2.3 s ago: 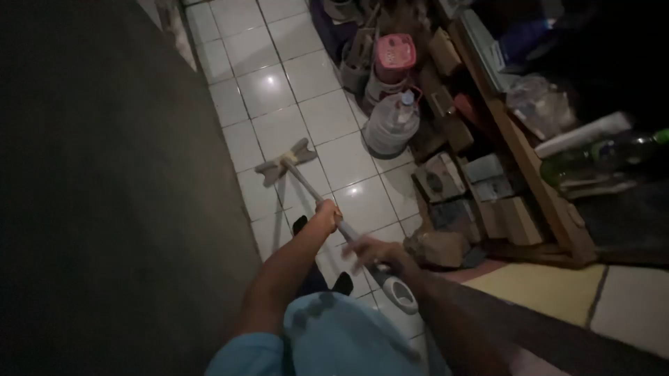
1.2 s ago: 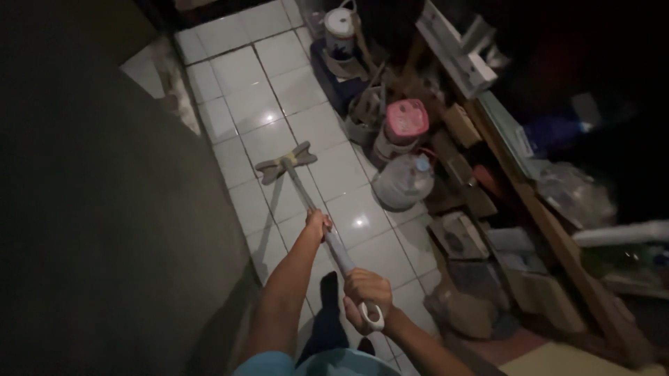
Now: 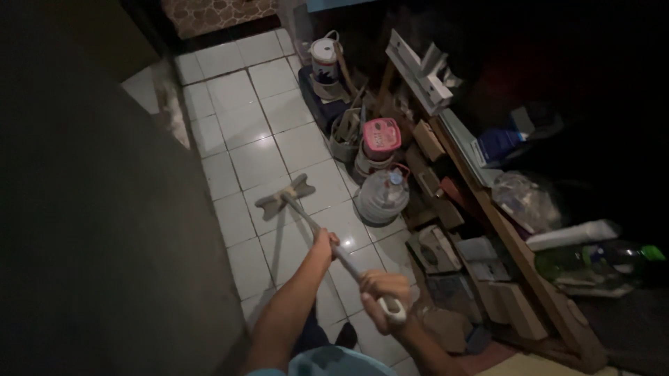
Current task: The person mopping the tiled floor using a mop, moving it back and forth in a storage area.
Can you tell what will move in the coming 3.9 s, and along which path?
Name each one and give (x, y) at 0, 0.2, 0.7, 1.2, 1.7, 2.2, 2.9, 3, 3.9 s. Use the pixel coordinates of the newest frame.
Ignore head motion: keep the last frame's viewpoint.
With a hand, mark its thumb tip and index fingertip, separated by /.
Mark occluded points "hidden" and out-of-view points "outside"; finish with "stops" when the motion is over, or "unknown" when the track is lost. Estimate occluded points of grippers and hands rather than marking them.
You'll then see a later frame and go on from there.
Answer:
grey mop with butterfly-shaped head: (316, 228) (338, 243) (313, 206) (259, 158) (262, 175) (276, 226) (273, 252) (267, 241) (224, 160)
left hand: (326, 226)/(331, 233) (345, 243)/(350, 245) (323, 213)/(322, 220) (270, 173)/(272, 176) (278, 185)/(280, 189) (293, 227)/(299, 231) (289, 247)/(293, 250) (283, 237)/(286, 241) (243, 171)/(244, 173)
right hand: (362, 293)/(376, 304) (395, 310)/(405, 324) (339, 270)/(349, 280) (251, 203)/(259, 205) (266, 225)/(274, 228) (293, 300)/(306, 303) (291, 341)/(299, 344) (278, 328)/(287, 330) (219, 193)/(225, 193)

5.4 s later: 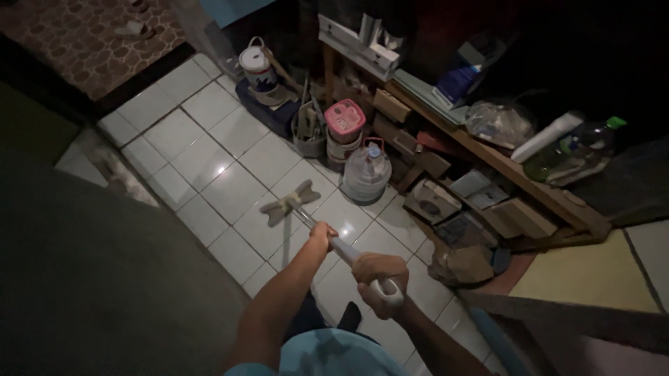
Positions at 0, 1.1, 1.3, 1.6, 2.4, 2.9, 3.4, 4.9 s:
grey mop with butterfly-shaped head: (315, 225) (265, 181) (274, 189) (290, 208) (294, 211) (255, 174) (220, 149) (277, 199)
left hand: (327, 225)/(327, 225) (286, 188)/(284, 189) (293, 195)/(292, 196) (311, 214)/(309, 214) (305, 214)/(311, 216) (270, 181)/(276, 182) (230, 154)/(237, 155) (289, 204)/(296, 206)
right hand: (362, 285)/(366, 289) (282, 199)/(278, 207) (297, 207)/(294, 212) (317, 223)/(320, 228) (328, 232)/(334, 240) (273, 186)/(277, 190) (227, 157)/(232, 160) (304, 222)/(309, 227)

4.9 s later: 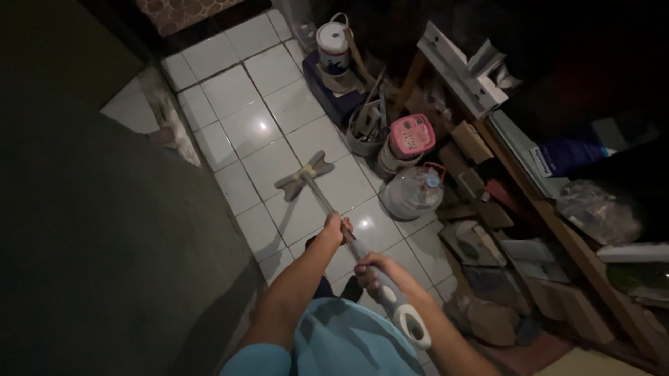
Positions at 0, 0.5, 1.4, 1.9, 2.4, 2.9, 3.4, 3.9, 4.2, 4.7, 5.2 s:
grey mop with butterfly-shaped head: (331, 212) (305, 193) (284, 149) (296, 171) (331, 209) (332, 192) (296, 151) (306, 156) (336, 185) (366, 237) (348, 212)
left hand: (337, 212)/(344, 218) (307, 195)/(313, 198) (297, 155)/(297, 158) (315, 177)/(312, 175) (343, 227)/(344, 206) (351, 219)/(352, 213) (325, 180)/(312, 181) (333, 182)/(320, 184) (363, 209)/(350, 212) (391, 262)/(382, 263) (362, 248)/(362, 248)
right hand: (362, 259)/(367, 266) (325, 246)/(328, 236) (306, 167)/(313, 166) (346, 204)/(310, 216) (432, 304)/(391, 273) (403, 257)/(403, 263) (338, 205)/(341, 213) (360, 203)/(357, 207) (413, 243)/(409, 246) (477, 330)/(485, 335) (450, 309)/(452, 312)

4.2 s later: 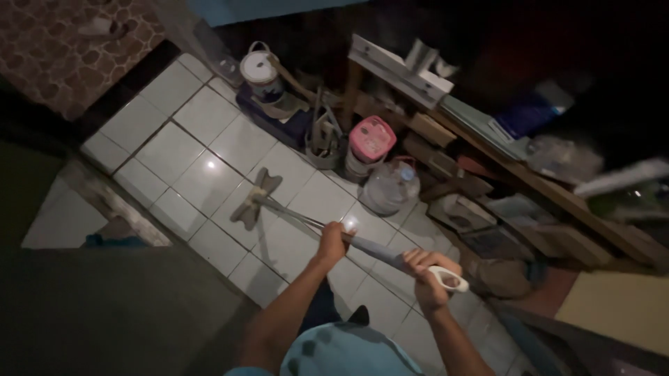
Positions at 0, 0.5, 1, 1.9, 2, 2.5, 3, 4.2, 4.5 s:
grey mop with butterfly-shaped head: (321, 226) (371, 267) (342, 244) (293, 220) (304, 222) (313, 229) (276, 210) (340, 234) (329, 236)
left hand: (354, 231)/(343, 238) (401, 273)/(393, 277) (368, 267)/(368, 268) (332, 234)/(322, 236) (343, 238)/(335, 239) (350, 250)/(343, 248) (307, 229)/(303, 228) (371, 258)/(363, 258) (356, 258)/(354, 259)
right hand: (423, 270)/(420, 273) (513, 330)/(522, 332) (479, 315)/(482, 316) (404, 263)/(401, 265) (423, 264)/(419, 267) (416, 269)/(418, 270) (349, 241)/(351, 244) (448, 283)/(451, 288) (426, 295)/(425, 295)

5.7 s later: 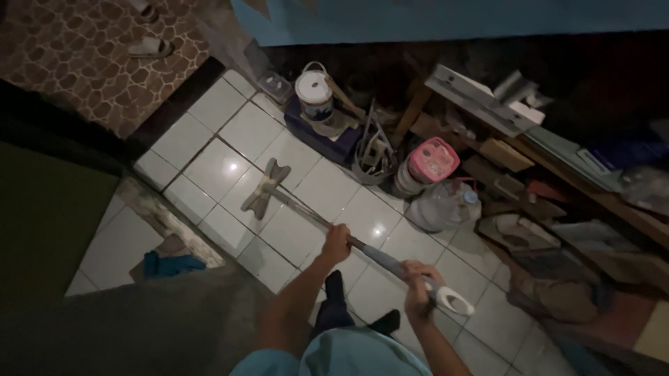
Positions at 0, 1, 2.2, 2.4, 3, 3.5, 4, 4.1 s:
grey mop with butterfly-shaped head: (327, 226) (347, 244) (310, 209) (321, 227) (323, 255) (279, 219) (254, 208) (256, 211)
left hand: (351, 239)/(350, 231) (370, 260)/(371, 252) (322, 203)/(330, 202) (330, 222)/(331, 223) (329, 246)/(331, 245) (291, 215)/(294, 214) (270, 204)/(274, 205) (273, 207)/(278, 208)
right hand: (415, 271)/(413, 275) (444, 303)/(446, 306) (386, 271)/(381, 251) (420, 258)/(404, 259) (389, 287)/(389, 294) (328, 234)/(331, 239) (288, 218)/(290, 202) (298, 230)/(289, 202)

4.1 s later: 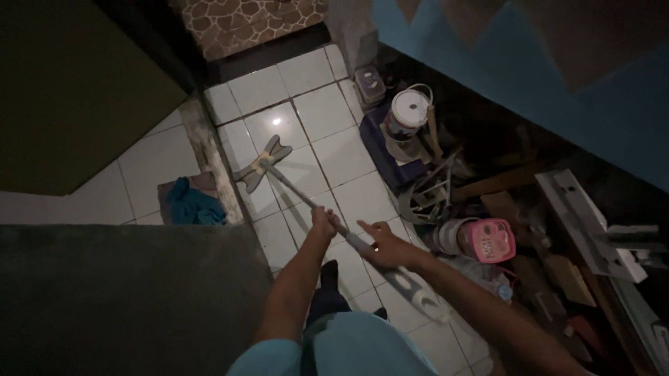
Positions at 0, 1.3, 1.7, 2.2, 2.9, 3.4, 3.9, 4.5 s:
grey mop with butterfly-shaped head: (313, 206) (367, 272) (330, 219) (300, 195) (338, 239) (348, 288) (313, 246) (273, 173)
left hand: (322, 204)/(326, 206) (358, 259)/(374, 267) (327, 212)/(344, 221) (301, 193)/(312, 200) (341, 233)/(345, 233) (348, 276)/(355, 278) (314, 237)/(321, 237) (280, 177)/(285, 175)
right hand: (361, 258)/(360, 222) (425, 361)/(409, 315) (375, 282)/(370, 254) (330, 255)/(330, 231) (384, 305)/(379, 274) (401, 359)/(392, 322) (350, 311)/(348, 284) (300, 220)/(303, 201)

